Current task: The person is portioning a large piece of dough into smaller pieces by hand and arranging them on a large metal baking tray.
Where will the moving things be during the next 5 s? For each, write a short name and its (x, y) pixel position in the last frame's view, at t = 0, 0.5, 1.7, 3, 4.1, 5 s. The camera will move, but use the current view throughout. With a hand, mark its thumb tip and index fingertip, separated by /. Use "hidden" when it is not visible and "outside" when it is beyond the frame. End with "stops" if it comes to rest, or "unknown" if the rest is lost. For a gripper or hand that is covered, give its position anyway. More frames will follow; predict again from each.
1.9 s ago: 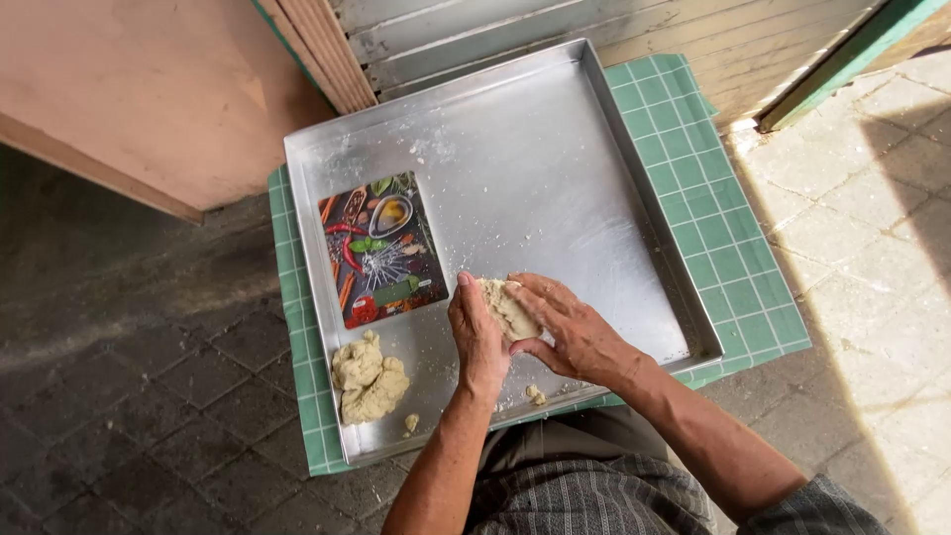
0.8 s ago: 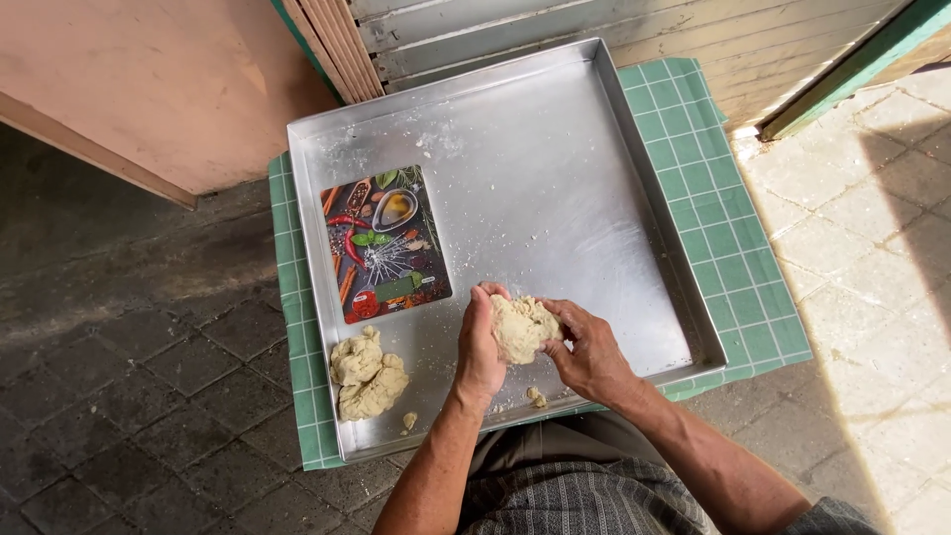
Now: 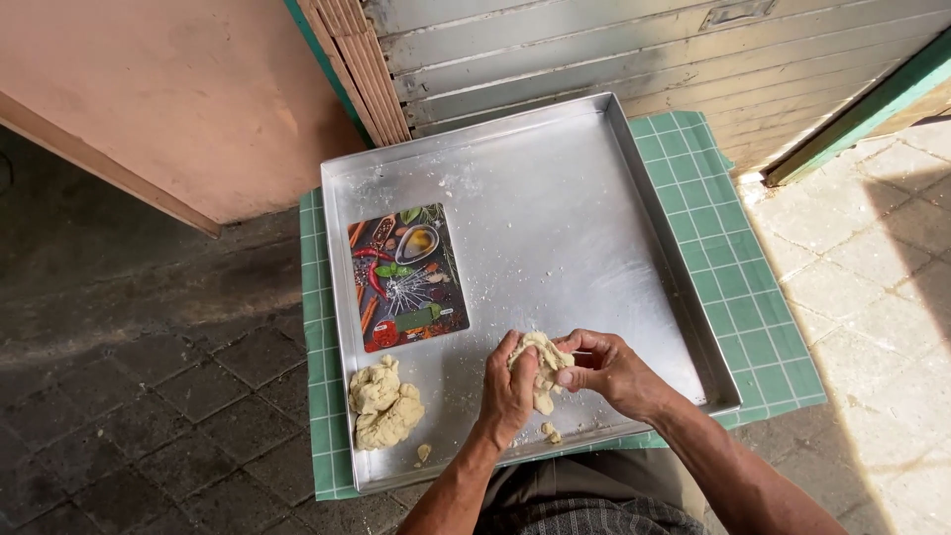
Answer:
large pale dough lump: (542, 366) (549, 372) (516, 354) (519, 382) (512, 390) (518, 390)
small pale dough piece: hidden hidden hidden (547, 295) (398, 265) (398, 265)
left hand: (532, 350)/(539, 363) (556, 359)/(549, 348) (553, 376)/(495, 316) (526, 350)/(518, 324) (502, 360)/(505, 355) (548, 409)/(523, 374)
right hand: (554, 380)/(552, 363) (563, 342)/(568, 373) (537, 345)/(534, 339) (546, 286)/(542, 283) (526, 368)/(519, 355) (525, 364)/(525, 355)

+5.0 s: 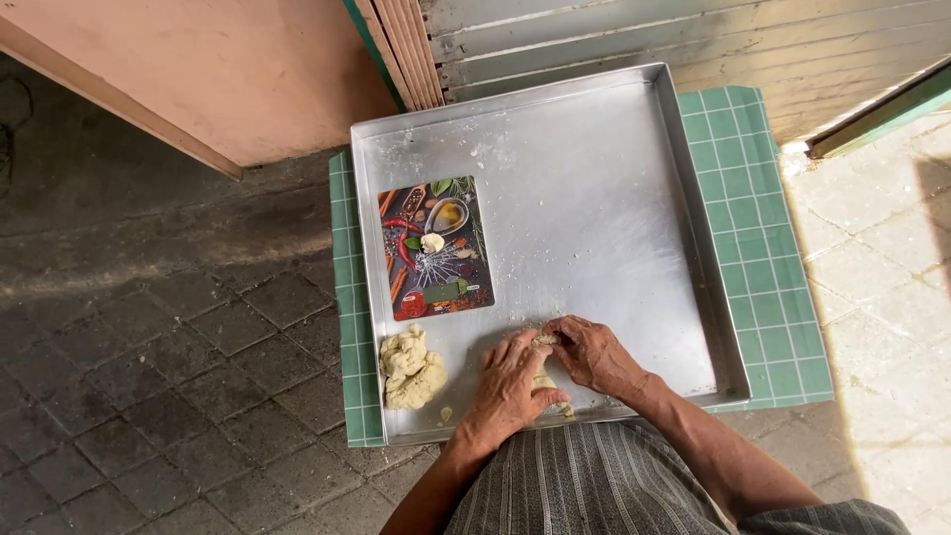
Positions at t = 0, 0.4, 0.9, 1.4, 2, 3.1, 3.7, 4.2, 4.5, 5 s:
large pale dough lump: (541, 372) (539, 368) (531, 370) (544, 366) hidden (546, 352) hidden hidden hidden hidden
small pale dough piece: (431, 242) (431, 242) (431, 242) (431, 242) (431, 242) hidden hidden hidden hidden (555, 344)
left hand: (569, 393)/(546, 355) (564, 388)/(542, 347) (530, 351)/(490, 319) (569, 380)/(546, 344) (552, 356)/(545, 332) (563, 368)/(539, 326) (550, 362)/(554, 332) (557, 352)/(555, 338) (589, 363)/(571, 325) (572, 358)/(557, 333)
right hand: (549, 347)/(549, 339) (550, 347)/(556, 348) (550, 344)/(556, 346) (550, 345)/(553, 343) (556, 344)/(553, 341) (583, 322)/(573, 314) (559, 352)/(559, 344) (594, 351)/(575, 341) (584, 339)/(587, 329) (560, 339)/(559, 331)

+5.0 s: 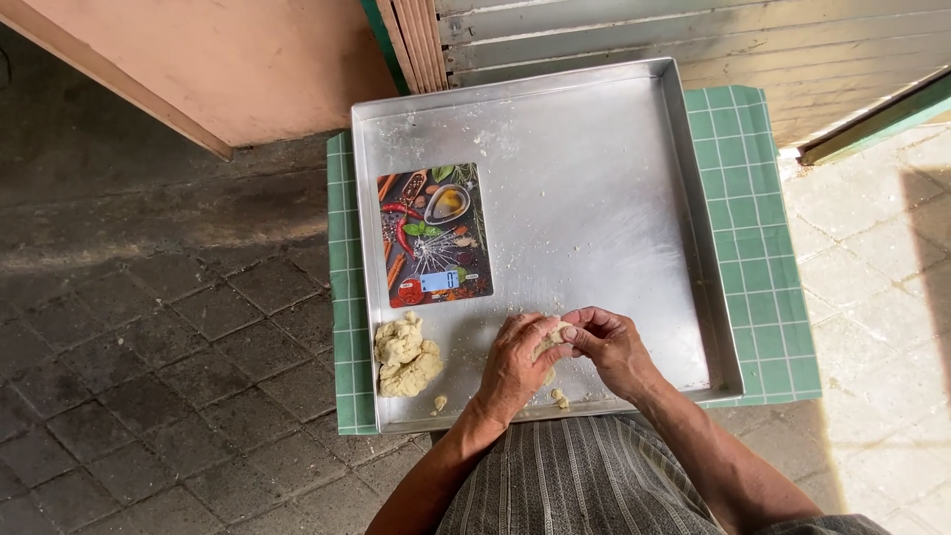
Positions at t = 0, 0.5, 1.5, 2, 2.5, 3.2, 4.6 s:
small pale dough piece: (554, 333) (440, 240) (432, 231) (432, 231) (482, 265) (536, 334) (426, 236)
left hand: (571, 348)/(556, 322) (431, 240)/(432, 229) (309, 290)/(349, 280) (340, 271)/(364, 275) (476, 279)/(477, 266) (544, 345)/(543, 330) (321, 261)/(340, 231)
right hand: (560, 328)/(558, 320) (565, 312)/(559, 310) (588, 290)/(584, 289) (587, 291)/(581, 290) (552, 299)/(546, 292) (535, 339)/(536, 332) (579, 295)/(574, 288)

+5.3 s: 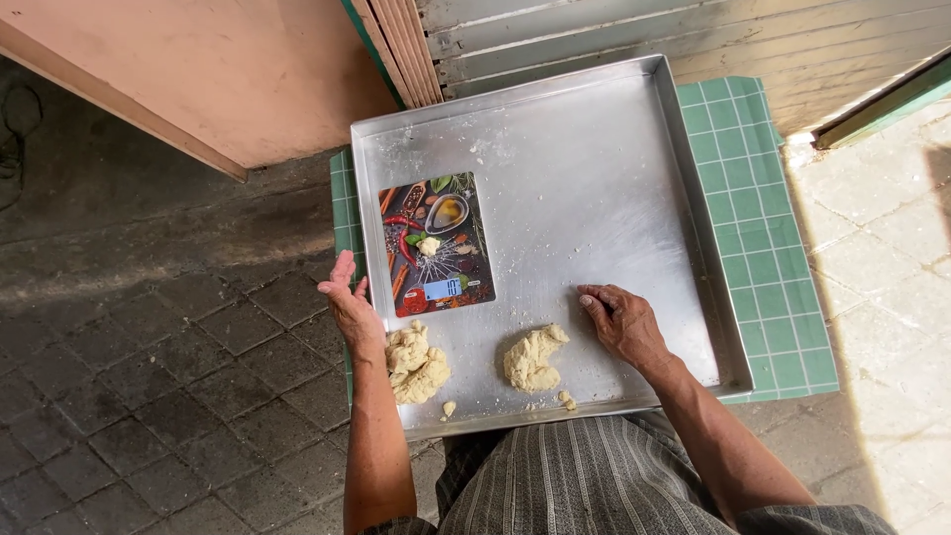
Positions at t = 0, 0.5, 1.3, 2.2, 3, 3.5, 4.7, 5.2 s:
small pale dough piece: (429, 245) (429, 245) (536, 312) (559, 330) (563, 342) (566, 347) (558, 328) (561, 323)
left hand: (317, 288)/(343, 252) (403, 259)/(401, 242) (527, 317)/(533, 312) (543, 324)/(551, 328) (551, 334)/(560, 351) (567, 351)/(584, 352) (550, 326)/(559, 332) (563, 332)/(572, 331)
right hand: (584, 293)/(577, 288) (585, 294)/(578, 289) (535, 317)/(533, 311) (561, 331)/(557, 331) (566, 348)/(563, 354) (579, 353)/(574, 352) (567, 330)/(557, 337) (572, 323)/(567, 327)

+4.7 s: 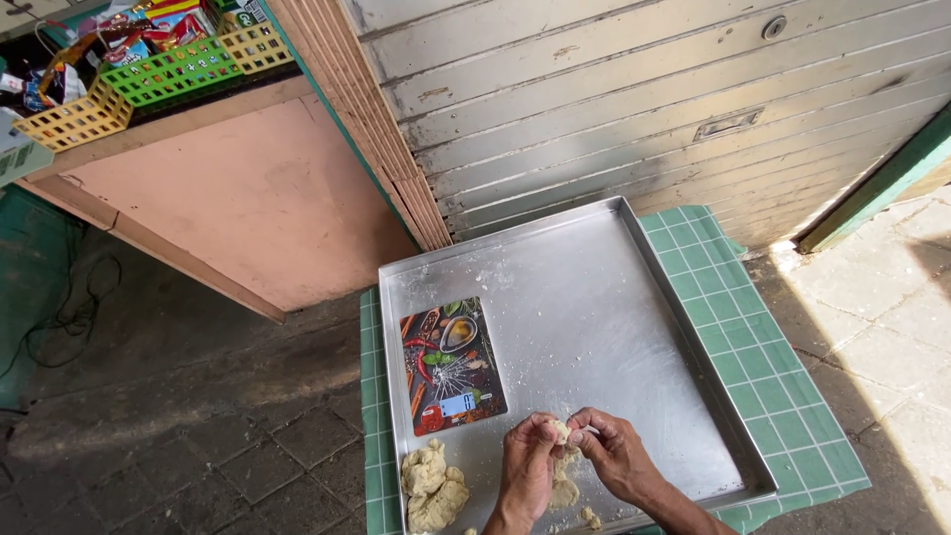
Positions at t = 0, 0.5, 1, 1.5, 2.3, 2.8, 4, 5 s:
small pale dough piece: (562, 431) (563, 425) (567, 420) (563, 411) (569, 414) (565, 392) (558, 405) (563, 401)
left hand: (552, 427)/(563, 435) (566, 434)/(577, 434) (558, 427)/(561, 420) (559, 417)/(560, 396) (563, 415)/(568, 410) (550, 389)/(556, 401) (547, 395)/(560, 409) (547, 396)/(562, 401)
right hand: (568, 431)/(562, 441) (571, 422)/(567, 427) (571, 426)/(577, 406) (566, 419)/(557, 416) (570, 417)/(568, 413) (562, 403)/(562, 394) (558, 412)/(567, 383) (568, 406)/(565, 386)

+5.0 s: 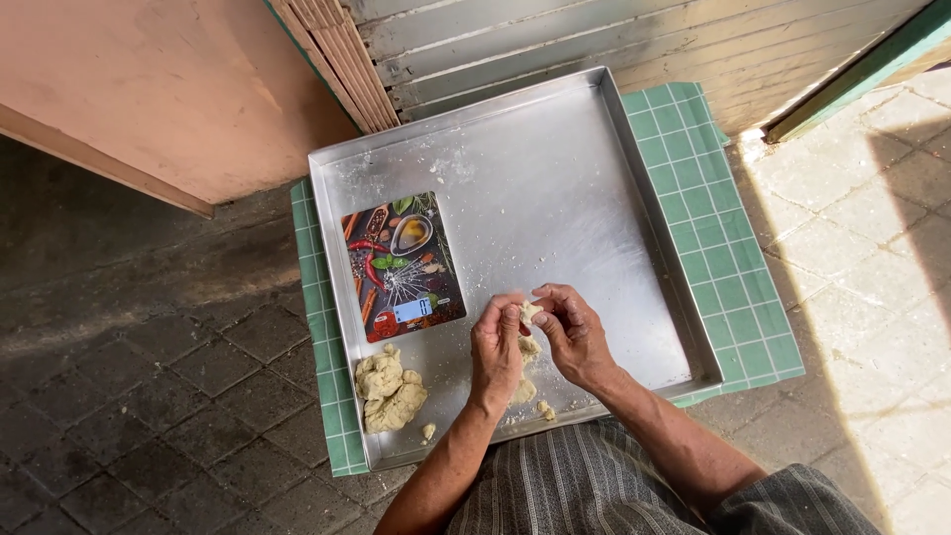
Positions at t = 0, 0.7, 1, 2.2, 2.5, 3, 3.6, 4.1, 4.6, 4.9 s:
right hand: (533, 314)/(531, 294) (532, 303)/(536, 293) (530, 314)/(522, 292) (530, 313)/(530, 310) (527, 324)/(527, 305) (540, 307)/(532, 291) (534, 318)/(536, 321) (558, 304)/(540, 316) (524, 325)/(525, 323) (535, 320)/(537, 302)

